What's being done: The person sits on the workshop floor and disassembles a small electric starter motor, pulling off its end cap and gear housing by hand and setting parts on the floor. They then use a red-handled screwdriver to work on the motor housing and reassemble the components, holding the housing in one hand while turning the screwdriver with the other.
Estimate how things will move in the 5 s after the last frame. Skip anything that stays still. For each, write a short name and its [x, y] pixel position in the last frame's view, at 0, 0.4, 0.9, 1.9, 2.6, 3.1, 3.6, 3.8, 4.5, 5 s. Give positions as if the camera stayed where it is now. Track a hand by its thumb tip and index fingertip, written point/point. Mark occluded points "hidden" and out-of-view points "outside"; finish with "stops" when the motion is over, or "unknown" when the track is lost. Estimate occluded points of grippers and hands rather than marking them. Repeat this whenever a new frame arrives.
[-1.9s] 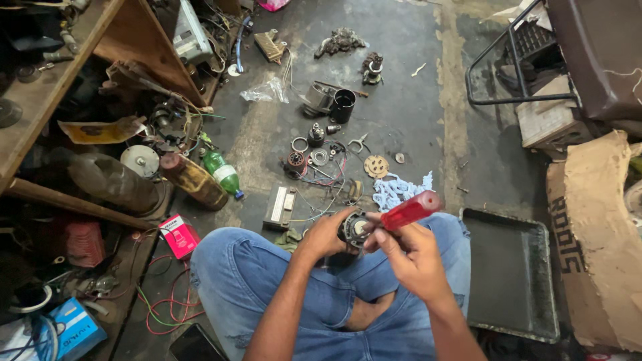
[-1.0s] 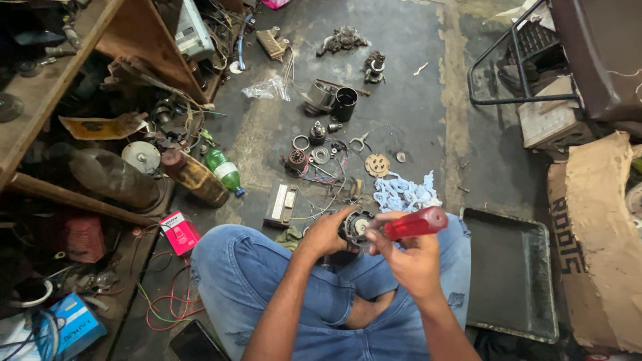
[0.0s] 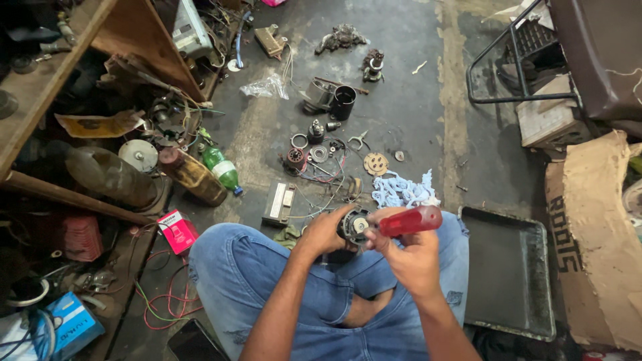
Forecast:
right hand: [372, 231]/[377, 219] [373, 227]/[379, 217] [376, 231]/[382, 217] [382, 240]/[379, 225] [374, 232]/[383, 222] [375, 227]/[386, 217] [369, 233]/[380, 228] [374, 233]/[377, 219] stops

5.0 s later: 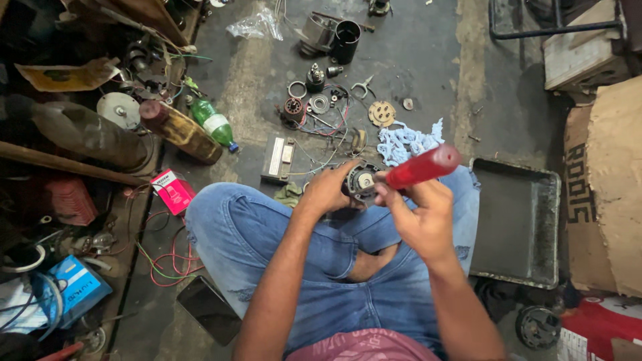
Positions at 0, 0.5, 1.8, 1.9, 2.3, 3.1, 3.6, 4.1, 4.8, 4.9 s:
red-handled screwdriver: [405, 174] [411, 172] [444, 178] [445, 177] [421, 170] [408, 165] [407, 164] [404, 167] [407, 165] [406, 171]
black smartphone: [210, 309] [210, 309] [210, 309] [210, 309] [210, 309] [200, 295] [188, 303] [169, 265] [185, 277] [185, 277]
left hand: [361, 208]/[359, 160] [361, 209]/[359, 160] [353, 200]/[343, 159] [300, 199]/[290, 174] [205, 281]/[170, 289] [222, 300]/[175, 307] [202, 292]/[157, 315] [199, 261]/[137, 271] [376, 208]/[380, 150] [368, 208]/[376, 154]
right hand: [382, 189]/[384, 177] [387, 188]/[382, 174] [424, 179]/[441, 156] [425, 180]/[442, 157] [406, 168]/[422, 146] [416, 160]/[422, 131] [421, 158]/[429, 133] [427, 154]/[435, 129] [437, 169]/[439, 132] [431, 173]/[436, 141]

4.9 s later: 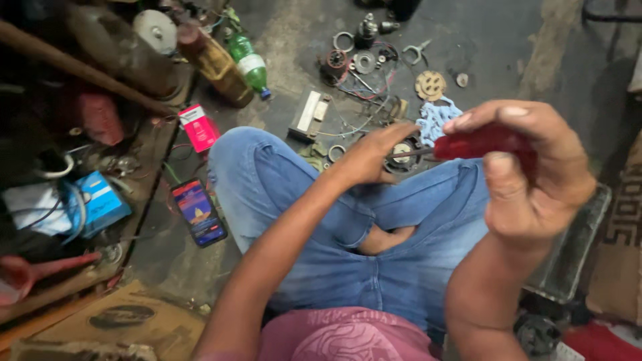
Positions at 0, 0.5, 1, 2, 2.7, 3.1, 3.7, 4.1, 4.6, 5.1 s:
red-handled screwdriver: [465, 145] [460, 143] [462, 138] [458, 144] [464, 159] [475, 167] [489, 176] [481, 192] [497, 173] [609, 193]
left hand: [395, 182]/[419, 126] [394, 179]/[403, 129] [392, 179]/[404, 126] [393, 178]/[401, 126] [399, 180]/[404, 126] [390, 175]/[397, 128] [392, 178]/[399, 131] [392, 176]/[400, 130] [391, 182]/[399, 131] [417, 177]/[420, 128]
right hand: [496, 153]/[514, 116] [479, 123]/[509, 100] [476, 120]/[523, 96] [476, 125]/[489, 103] [474, 140]/[504, 115] [487, 149]/[524, 124] [582, 208]/[532, 226] [523, 217]/[489, 214] [547, 189]/[512, 152] outside/[628, 179]

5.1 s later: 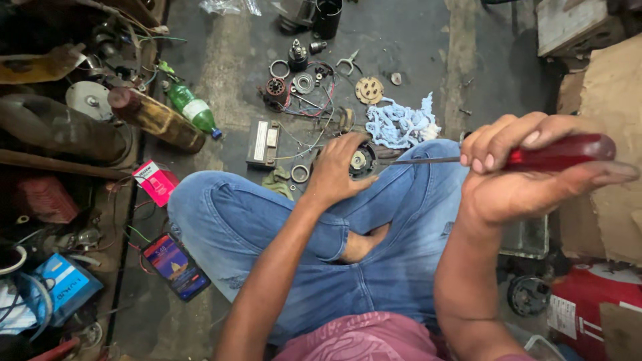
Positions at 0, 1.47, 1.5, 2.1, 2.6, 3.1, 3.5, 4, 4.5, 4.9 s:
red-handled screwdriver: [522, 157] [497, 157] [497, 157] [455, 115] [444, 126] [458, 125] [459, 130] [459, 133] [454, 132] [458, 122]
right hand: [613, 179]/[533, 141] [584, 178]/[512, 139] [583, 178]/[511, 139] [422, 133]/[422, 118] [408, 142]/[425, 128] [414, 142]/[427, 129] [417, 135]/[440, 128] [419, 140]/[435, 130] [412, 144]/[427, 135] [419, 144]/[418, 132]

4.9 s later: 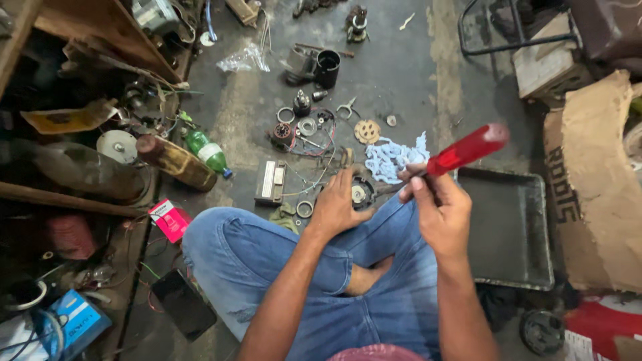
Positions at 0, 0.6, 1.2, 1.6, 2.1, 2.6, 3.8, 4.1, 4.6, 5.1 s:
red-handled screwdriver: [447, 160] [429, 167] [437, 167] [434, 167] [431, 167] [430, 165] [423, 166] [423, 154] [425, 156] [424, 162]
left hand: [373, 211]/[356, 168] [372, 211]/[353, 168] [370, 211]/[371, 170] [376, 204]/[378, 185] [376, 201]/[377, 187] [376, 201]/[372, 187] [377, 199]/[374, 182] [376, 198]/[378, 186] [376, 198]/[376, 187] [380, 203]/[378, 186]
right hand: [414, 180]/[412, 170] [399, 177]/[410, 168] [402, 178]/[410, 166] [402, 175]/[417, 165] [400, 175]/[415, 167] [397, 174]/[413, 168] [394, 177]/[407, 170] [397, 180]/[393, 164] [396, 176]/[403, 166] [397, 178]/[407, 171]

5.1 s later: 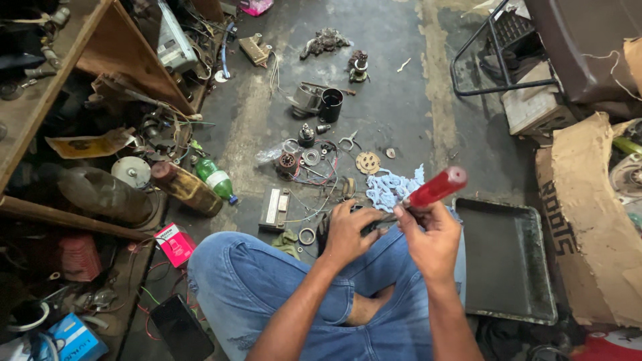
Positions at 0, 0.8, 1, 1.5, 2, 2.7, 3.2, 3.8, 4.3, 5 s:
red-handled screwdriver: [423, 195] [436, 203] [436, 201] [422, 199] [434, 200] [435, 201] [427, 198] [432, 198] [426, 198] [428, 202]

